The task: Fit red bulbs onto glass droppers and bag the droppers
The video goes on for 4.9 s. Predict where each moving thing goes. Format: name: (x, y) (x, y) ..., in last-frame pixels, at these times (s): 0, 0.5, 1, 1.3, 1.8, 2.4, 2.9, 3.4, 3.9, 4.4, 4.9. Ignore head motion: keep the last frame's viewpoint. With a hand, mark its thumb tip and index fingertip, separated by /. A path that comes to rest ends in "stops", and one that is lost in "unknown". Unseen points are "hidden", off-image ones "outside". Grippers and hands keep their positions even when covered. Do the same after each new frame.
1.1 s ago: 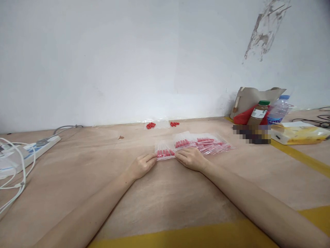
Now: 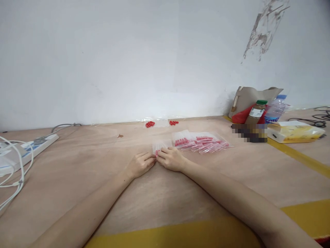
clear bag of red-bulb droppers: (161, 149) (162, 152) (162, 152) (162, 155) (149, 151) (125, 151) stops
clear bag of red-bulb droppers: (181, 139) (181, 139) (181, 139) (181, 139) (181, 139) (180, 140) (167, 148) (168, 147) (166, 148) stops
left hand: (154, 160)/(156, 161) (154, 161)/(156, 162) (154, 161)/(153, 164) (160, 169)/(158, 155) (160, 159)/(161, 152) (154, 152)/(154, 144) (161, 158)/(164, 157) (159, 157)/(162, 157) (160, 157)/(163, 158) (157, 156)/(160, 157) (155, 157)/(157, 158)
right hand: (158, 159)/(160, 159) (166, 157)/(167, 157) (172, 156)/(177, 155) (173, 161)/(175, 154) (187, 147)/(183, 141) (185, 143)/(181, 144) (176, 154)/(170, 151) (179, 152)/(178, 154) (171, 154)/(170, 155) (161, 155)/(163, 156) (167, 154)/(164, 154)

